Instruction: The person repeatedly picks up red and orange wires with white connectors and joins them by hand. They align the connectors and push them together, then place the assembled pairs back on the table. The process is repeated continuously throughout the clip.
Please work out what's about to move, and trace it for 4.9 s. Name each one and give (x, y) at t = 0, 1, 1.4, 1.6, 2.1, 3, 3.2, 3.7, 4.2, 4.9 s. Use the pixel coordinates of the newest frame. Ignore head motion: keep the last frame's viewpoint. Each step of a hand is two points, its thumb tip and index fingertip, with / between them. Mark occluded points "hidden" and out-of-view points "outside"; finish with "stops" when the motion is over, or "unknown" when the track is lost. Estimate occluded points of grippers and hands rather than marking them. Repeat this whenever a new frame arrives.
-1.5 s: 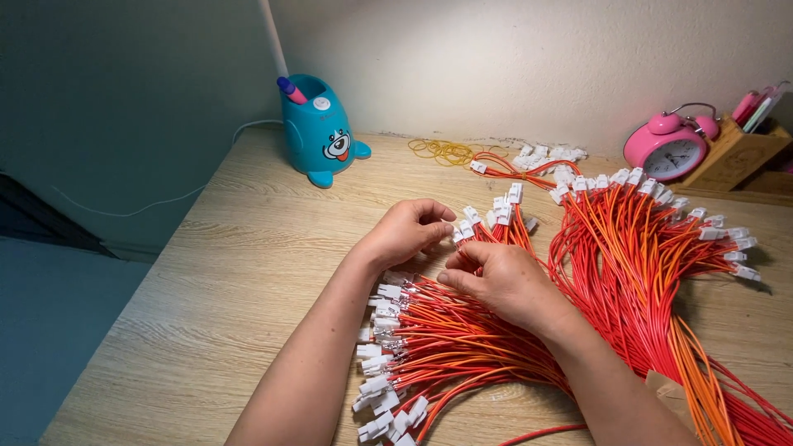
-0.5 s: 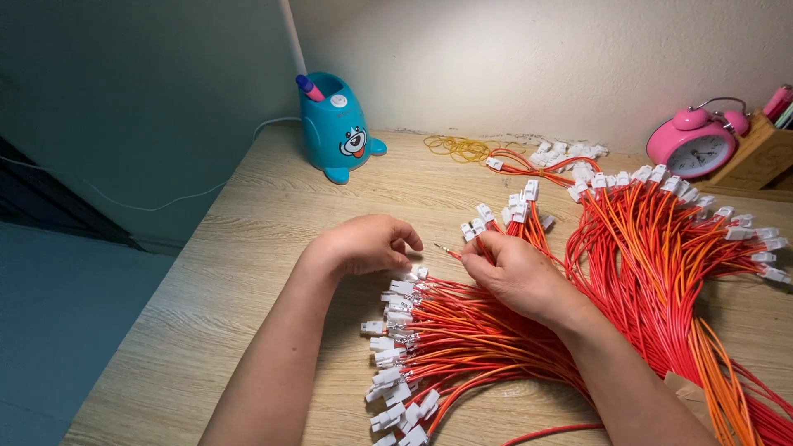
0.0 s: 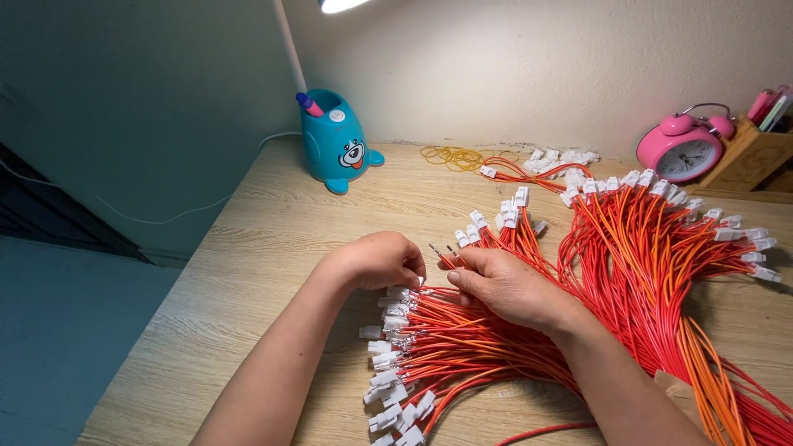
orange wire with metal terminal: (447, 263) (458, 258) (477, 249) (479, 245) (479, 245) (482, 243) (469, 244) hidden hidden hidden
red wire with white connector: (420, 284) (433, 273) (457, 239) (458, 234) (457, 233) (468, 236) (465, 236) hidden hidden hidden
orange wire with metal terminal: hidden hidden hidden hidden hidden hidden hidden (457, 279) (459, 267) (462, 244)
red wire with bare metal terminal: hidden hidden hidden hidden hidden hidden hidden (433, 291) (441, 280) (447, 267)
left hand: (417, 287)/(418, 283) (427, 273)/(432, 269) (449, 236)/(458, 228) (452, 229)/(461, 220) (450, 227)/(461, 218) (463, 231)/(468, 222) (463, 232)/(465, 219) (415, 276)/(422, 263) (406, 285)/(413, 278) (424, 250)/(433, 249)
right hand: (448, 275)/(443, 288) (460, 264)/(461, 269) (487, 245)/(484, 257) (487, 248)/(484, 261) (491, 243)/(492, 258) (491, 246)/(485, 249) (471, 244)/(458, 241) (459, 296)/(464, 293) (458, 281)/(474, 291) (471, 257)/(467, 261)

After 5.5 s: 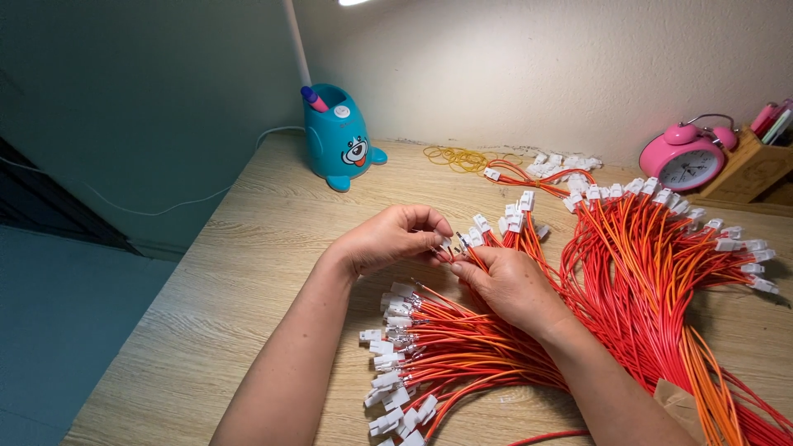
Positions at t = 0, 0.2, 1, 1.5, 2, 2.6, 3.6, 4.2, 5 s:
orange wire with metal terminal: (471, 253) (478, 249) (461, 241) (476, 231) (484, 226) (490, 220) (470, 238) (469, 237) (483, 244)
red wire with bare metal terminal: (455, 261) (456, 268) (449, 282) (441, 290) hidden hidden hidden hidden hidden
red wire with white connector: hidden hidden hidden hidden hidden (417, 279) (434, 252) (437, 248) (444, 240)
left hand: (444, 243)/(452, 235) (440, 245)/(449, 237) (436, 249)/(441, 248) (445, 257)/(450, 253) (440, 265)/(449, 257) (419, 283)/(434, 266) (432, 262)/(443, 243) (442, 246)/(442, 232) (440, 237)/(448, 224)
right hand: (458, 263)/(454, 267) (464, 262)/(462, 264) (476, 251)/(472, 261) (476, 243)/(474, 252) (487, 242)/(486, 243) (487, 239)/(488, 241) (471, 256)/(471, 245) (473, 258)/(473, 249) (477, 242)/(480, 246)

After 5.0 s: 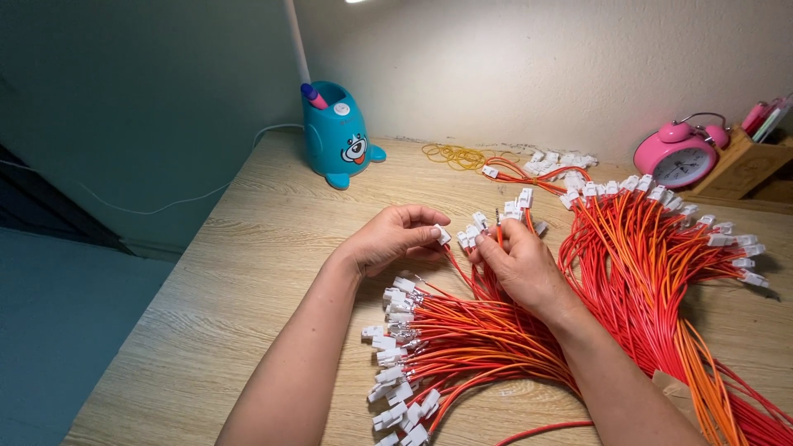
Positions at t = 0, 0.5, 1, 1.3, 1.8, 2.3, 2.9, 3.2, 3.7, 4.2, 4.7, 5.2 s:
red wire with white connector: (442, 237) (458, 233) (460, 230) (461, 231) (467, 234) (471, 233) (471, 235) (474, 236) (471, 237) (467, 239) stops
left hand: (439, 233)/(447, 221) (456, 225)/(461, 218) (456, 223)/(461, 218) (456, 221)/(461, 218) (462, 224)/(467, 219) (466, 225)/(468, 219) (467, 227)/(468, 222) (469, 230)/(470, 223) (467, 231)/(468, 225) (442, 211)/(445, 200) (417, 260)/(427, 251) (414, 269)/(418, 264)
right hand: (476, 238)/(479, 242) (477, 250)/(473, 252) (479, 256)/(481, 262) (481, 257)/(482, 262) (483, 253)/(485, 256) stops

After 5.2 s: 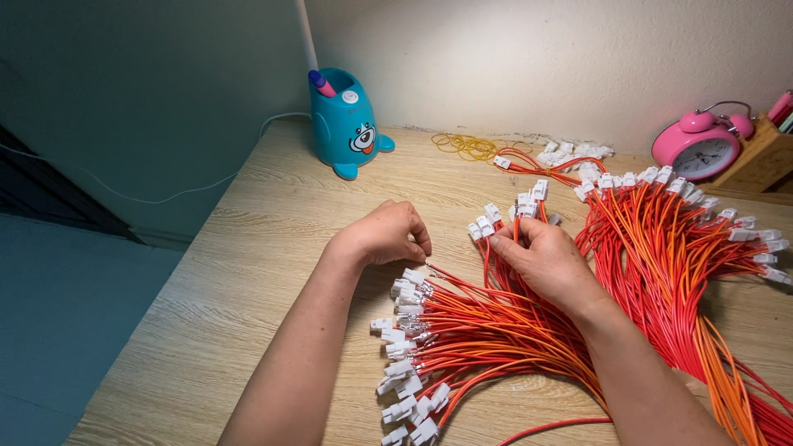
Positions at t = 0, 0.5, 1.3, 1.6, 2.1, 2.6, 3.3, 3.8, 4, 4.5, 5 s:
red wire with bare metal terminal: (449, 275) (450, 273) (461, 240) (462, 240) (458, 238) (452, 245) (444, 281) (446, 275) (447, 272) (449, 266) (434, 272)
small white plastic connector: hidden hidden hidden hidden hidden hidden hidden hidden hidden (494, 129) (450, 204)
orange wire with metal terminal: (515, 227) (512, 228) (474, 239) (474, 239) hidden hidden hidden hidden hidden hidden hidden
left hand: (423, 261)/(428, 256) (427, 266)/(422, 261) (445, 230)/(445, 235) (444, 231)/(446, 236) (451, 232)/(451, 218) (450, 241)/(451, 224) (465, 170)/(478, 167) (533, 167)/(537, 173) (533, 163)/(537, 164) (500, 128)/(506, 128) (447, 200)/(447, 190)
right hand: (493, 246)/(494, 246) (495, 244)/(500, 232) (456, 298)/(466, 298) (458, 362)/(462, 357) (466, 245)/(467, 232) (459, 257)/(465, 256) (440, 288)/(448, 290) (457, 280)/(471, 295) (453, 289)/(470, 300) (445, 269)/(448, 275) (436, 278)/(444, 280)

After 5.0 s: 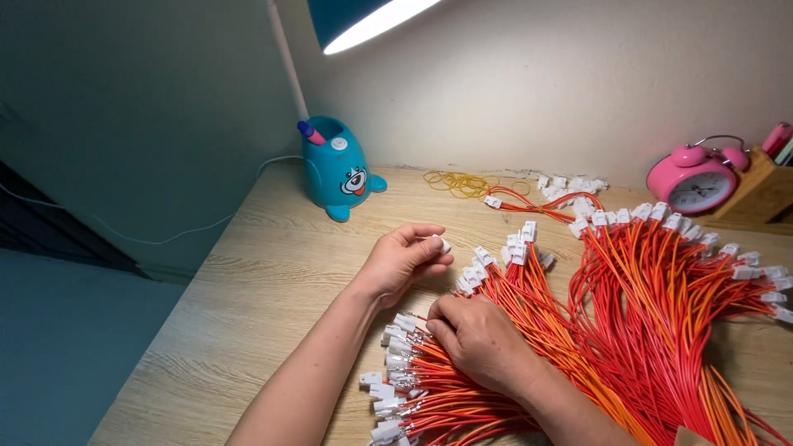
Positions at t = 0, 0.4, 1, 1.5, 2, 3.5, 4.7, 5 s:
red wire with bare metal terminal: (424, 320) (426, 322) (450, 285) (453, 282) (452, 281) (458, 284) (457, 298) (461, 295)
small white plastic connector: (444, 245) (445, 243) (437, 256) (438, 262) (439, 263) (452, 276) (439, 277) (443, 275)
orange wire with metal terminal: hidden hidden hidden hidden hidden hidden (462, 291) (470, 277)
left hand: (440, 242)/(441, 231) (441, 252)/(445, 230) (433, 249)/(438, 243) (436, 253)/(440, 248) (435, 255)/(439, 251) (451, 271)/(450, 262) (438, 279)/(449, 259) (441, 274)/(451, 257)
right hand: (429, 323)/(437, 325) (430, 325)/(440, 327) (459, 294)/(452, 302) (460, 292)/(460, 303) (461, 296)/(462, 301) (458, 290)/(459, 292) (465, 294)/(472, 297) (475, 286)/(475, 286)

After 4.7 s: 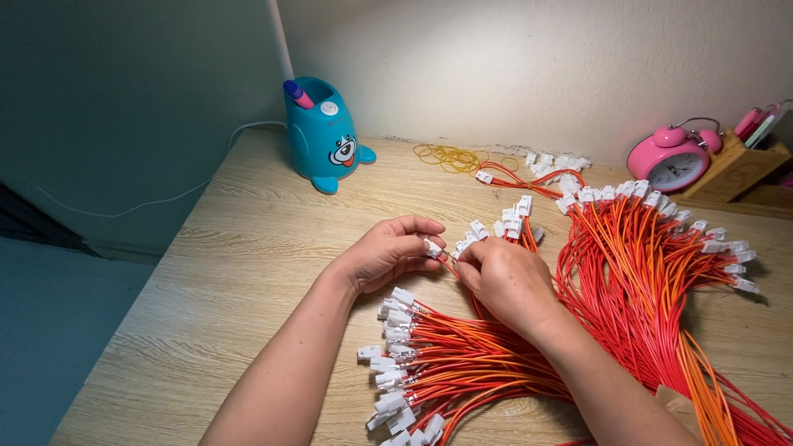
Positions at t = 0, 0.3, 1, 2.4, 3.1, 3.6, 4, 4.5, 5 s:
small white plastic connector: (432, 249) (425, 248) (455, 248) (470, 250) (466, 251) (463, 254) (478, 239) stops
orange wire with metal terminal: (456, 263) (465, 248) (459, 266) (462, 261) (462, 264) hidden hidden hidden hidden
orange wire with metal terminal: hidden hidden hidden hidden hidden hidden hidden (444, 300) (454, 261)
left hand: (432, 250)/(442, 231) (435, 246)/(443, 229) (437, 245)/(441, 230) (449, 248)/(451, 235) (447, 251)/(451, 235) (450, 251)/(452, 234) (440, 241)/(440, 228) (433, 267)/(444, 262) (415, 288)/(413, 285)
right hand: (459, 265)/(464, 268) (469, 257)/(468, 257) (460, 270)/(464, 273) (467, 264)/(469, 267) (468, 267)/(468, 275) (499, 243)/(483, 233) (462, 276)/(443, 272) (453, 306)/(467, 306) (465, 267)/(465, 278)

